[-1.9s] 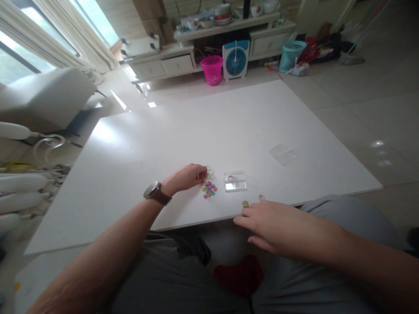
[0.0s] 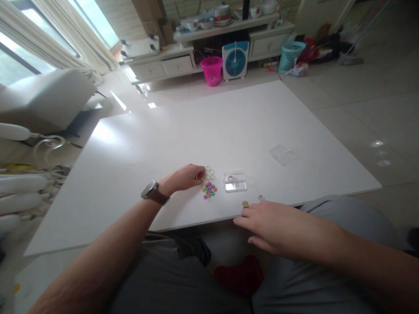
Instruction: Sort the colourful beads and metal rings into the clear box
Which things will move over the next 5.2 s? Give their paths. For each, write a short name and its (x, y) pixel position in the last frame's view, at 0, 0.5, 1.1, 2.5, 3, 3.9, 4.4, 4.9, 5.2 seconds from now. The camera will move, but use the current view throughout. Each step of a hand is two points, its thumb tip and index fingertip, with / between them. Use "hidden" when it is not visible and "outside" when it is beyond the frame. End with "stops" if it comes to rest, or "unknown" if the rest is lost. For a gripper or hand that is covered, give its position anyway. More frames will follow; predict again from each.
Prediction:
small bunch of thin rings: (202, 176) (215, 170) (227, 174) stops
left hand: (201, 180)/(201, 181) (216, 174)/(218, 174) (228, 175)/(228, 176) (218, 172)/(224, 172) (191, 170)/(194, 170) (195, 173)/(194, 173) (191, 174)/(192, 177) (192, 178)/(192, 180) (190, 173)/(190, 176)

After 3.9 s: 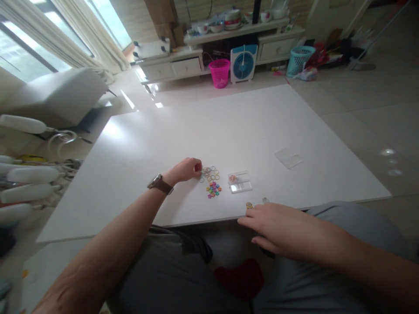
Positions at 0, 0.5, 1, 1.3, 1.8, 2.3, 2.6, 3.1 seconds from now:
small bunch of thin rings: (201, 173) (199, 174) (199, 175) (197, 172) (199, 176) (202, 178) (203, 180) (223, 173)
left hand: (200, 173)/(200, 173) (197, 173)/(197, 176) (197, 177)/(197, 179) (196, 173)/(196, 175) (196, 177)/(197, 178) (199, 181)/(201, 181) (199, 182)/(200, 183) (222, 174)/(222, 175)

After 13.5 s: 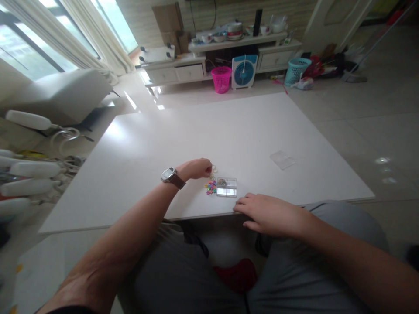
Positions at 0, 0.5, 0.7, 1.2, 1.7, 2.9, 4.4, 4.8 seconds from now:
small bunch of yellowish rings: (212, 171) (214, 171) (214, 172) (215, 173) (216, 173) (224, 175) (232, 182) (232, 182)
left hand: (207, 174)/(208, 176) (210, 173)/(212, 175) (210, 174)/(212, 176) (211, 177)/(212, 179) (212, 177)/(214, 177) (222, 175)/(223, 174) (207, 161)/(211, 162) (207, 171)/(208, 171)

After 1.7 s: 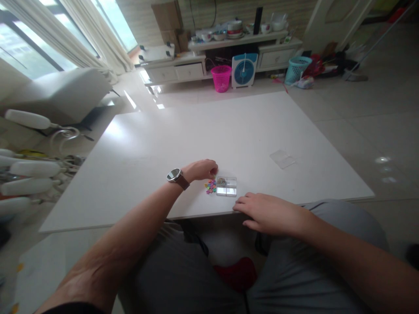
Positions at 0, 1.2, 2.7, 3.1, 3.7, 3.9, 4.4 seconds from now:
small bunch of yellowish rings: (216, 173) (225, 175) (232, 181) stops
thin ring: hidden hidden (210, 170) (208, 169) (209, 169) (216, 169) (223, 165)
left hand: (212, 176)/(214, 176) (222, 174)/(223, 174) (207, 161)/(211, 161) (208, 170)/(208, 170) (210, 168)/(208, 171) (216, 167)/(213, 170) (225, 165)/(223, 165)
right hand: (246, 224)/(237, 216) (246, 224)/(238, 215) (246, 224)/(238, 216) (246, 225)/(237, 217) (242, 216)/(238, 211) (238, 186)/(234, 183) (221, 168)/(222, 165)

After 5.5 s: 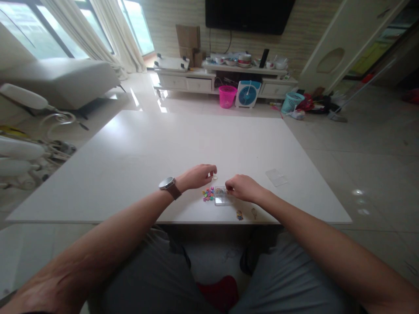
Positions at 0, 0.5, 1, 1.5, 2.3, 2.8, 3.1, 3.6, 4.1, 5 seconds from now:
thin ring: (215, 179) (215, 179) (213, 178) (211, 180) (225, 180) (230, 187) (229, 188) stops
left hand: (211, 177)/(216, 176) (210, 176)/(213, 177) (213, 177)/(213, 176) (209, 180)/(208, 182) (222, 179)/(223, 178) (216, 179)/(220, 180) (215, 180)/(219, 181) (214, 181)/(218, 182) (212, 182)/(216, 185) (218, 191)/(218, 192)
right hand: (231, 190)/(230, 192) (235, 186)/(232, 185) (232, 190)/(231, 188) (232, 188)/(232, 186) (225, 180)/(225, 181) (233, 185)/(230, 187) (233, 185)/(228, 187) (233, 188)/(230, 188) stops

